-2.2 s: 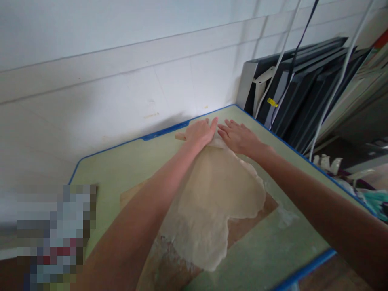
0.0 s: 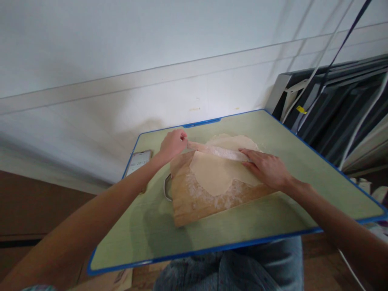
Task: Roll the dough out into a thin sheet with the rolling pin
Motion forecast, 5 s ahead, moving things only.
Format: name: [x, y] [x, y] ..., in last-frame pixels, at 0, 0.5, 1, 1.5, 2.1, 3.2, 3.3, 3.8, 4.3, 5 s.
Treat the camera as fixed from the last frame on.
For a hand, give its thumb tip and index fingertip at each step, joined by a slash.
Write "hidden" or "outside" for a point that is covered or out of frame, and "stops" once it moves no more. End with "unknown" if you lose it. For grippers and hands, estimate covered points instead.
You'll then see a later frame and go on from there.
floured wooden rolling pin: [226, 153] [213, 162] [213, 168] [207, 177] [212, 169] [200, 174] [197, 177] [219, 164] [201, 178] [210, 171]
sheet of dough: [226, 163] [227, 167] [231, 165] stops
left hand: [185, 140]/[189, 142] [205, 150]/[205, 145] [207, 155]/[207, 146] [201, 170]/[205, 158] [216, 153]/[213, 147] [202, 162]/[206, 154] [197, 165]/[202, 155] [227, 138]/[225, 137] [203, 166]/[204, 155] [221, 153]/[219, 146]
right hand: [244, 161]/[237, 153] [225, 150]/[221, 143] [231, 165]/[226, 154] [229, 192]/[225, 171] [230, 174]/[229, 159] [204, 202]/[209, 181] [201, 206]/[205, 184] [229, 170]/[231, 159] [201, 209]/[213, 184] [215, 188]/[226, 168]

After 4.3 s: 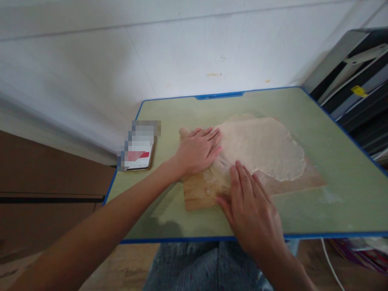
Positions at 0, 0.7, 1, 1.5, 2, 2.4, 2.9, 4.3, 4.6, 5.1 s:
floured wooden rolling pin: [216, 160] [227, 153] [209, 170] [227, 147] [210, 169] [226, 157] [234, 142] [235, 176] [237, 153] [231, 173]
sheet of dough: [256, 150] [254, 150] [255, 150] [250, 150] [253, 150] [252, 150] [245, 153] [254, 151] [247, 149] [253, 150]
left hand: [221, 147]/[220, 134] [244, 134]/[238, 125] [206, 163]/[211, 147] [242, 125]/[237, 122] [212, 171]/[216, 150] [222, 160]/[224, 149] [234, 129]/[230, 118] [233, 196]/[230, 164] [231, 137]/[228, 127] [226, 173]/[220, 151]
right hand: [217, 195]/[231, 169] [235, 175]/[246, 153] [202, 214]/[224, 180] [243, 155]/[251, 138] [215, 204]/[229, 175] [259, 175]/[248, 160] [259, 130]/[254, 122] [264, 186]/[262, 160] [261, 145]/[259, 134] [258, 185]/[262, 162]

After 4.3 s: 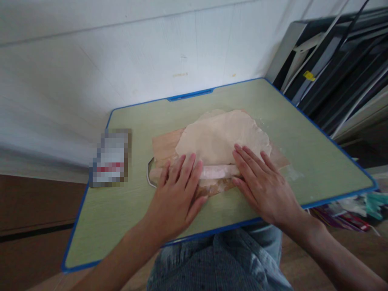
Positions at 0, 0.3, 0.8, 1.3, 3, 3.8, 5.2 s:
floured wooden rolling pin: [207, 173] [210, 150] [203, 171] [204, 188] [237, 180] [238, 185] [219, 148]
sheet of dough: [221, 145] [220, 145] [220, 145] [221, 146] [223, 142] [204, 144] [208, 144]
left hand: [207, 193]/[203, 163] [201, 136]/[200, 126] [197, 172]/[192, 151] [186, 205]/[188, 183] [186, 136]/[180, 136] [171, 130]/[166, 119] [215, 161]/[208, 141]
right hand: [234, 178]/[231, 153] [229, 139]/[229, 128] [228, 178]/[230, 155] [240, 192]/[230, 176] [279, 183]/[263, 171] [285, 187]/[264, 179] [232, 128]/[226, 117]

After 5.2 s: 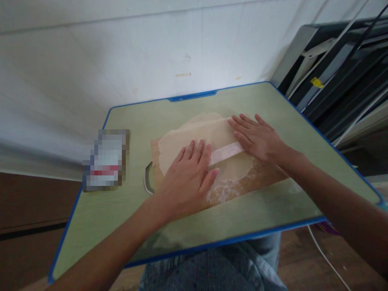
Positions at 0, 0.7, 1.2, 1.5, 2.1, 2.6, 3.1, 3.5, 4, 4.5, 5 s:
floured wooden rolling pin: [221, 154] [212, 140] [219, 169] [219, 152] [220, 172] [223, 188] [218, 150] [222, 175] [226, 188] [215, 155] [230, 184]
left hand: [217, 170]/[210, 147] [195, 128]/[194, 125] [210, 179]/[202, 153] [203, 143]/[199, 132] [205, 169]/[199, 149] [206, 204]/[200, 173] [203, 133]/[201, 128] [215, 177]/[202, 155] [220, 210]/[207, 177] [203, 149]/[194, 138] [241, 204]/[216, 173]
right hand: [236, 134]/[229, 122] [223, 121]/[221, 109] [248, 162]/[244, 143] [237, 136]/[233, 124] [245, 176]/[246, 153] [250, 207]/[253, 177] [236, 133]/[237, 123] [254, 173]/[247, 154] [261, 187]/[253, 165] [225, 132]/[222, 120] [263, 173]/[254, 151]

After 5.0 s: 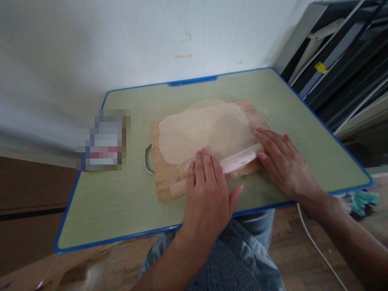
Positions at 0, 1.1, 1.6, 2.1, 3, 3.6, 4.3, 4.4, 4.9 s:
floured wooden rolling pin: [227, 166] [214, 131] [213, 121] [212, 120] [217, 135] [219, 149] [229, 141] [228, 139] [223, 151]
sheet of dough: [206, 133] [209, 137] [209, 139] [208, 140] [207, 136] [209, 138] stops
left hand: [237, 184]/[214, 156] [196, 134]/[196, 126] [204, 110]/[202, 114] unknown
right hand: [259, 155]/[252, 134] [229, 132]/[230, 131] [227, 118]/[224, 111] [224, 106]/[226, 100] [231, 144]/[237, 123] [230, 179]/[246, 148] [256, 160]/[253, 139] [255, 158]/[254, 134] [230, 188]/[250, 159]

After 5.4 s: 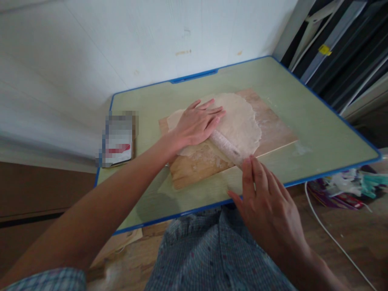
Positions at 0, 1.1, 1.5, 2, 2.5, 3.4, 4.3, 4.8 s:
floured wooden rolling pin: [221, 141] [237, 135] [226, 143] [206, 147] [197, 130] [191, 138] [207, 158] [234, 135]
left hand: [218, 119]/[226, 113] [242, 98]/[241, 99] [230, 111]/[232, 104] [200, 127]/[205, 125] [179, 140]/[175, 129] [177, 137]/[172, 125] [197, 189]/[191, 158] [235, 106]/[228, 99]
right hand: [231, 188]/[244, 159] [256, 160]/[258, 137] [227, 184]/[240, 153] [238, 193]/[217, 172] [222, 128]/[207, 119] [197, 123]/[195, 109] [229, 157]/[223, 151] [246, 155]/[248, 134]

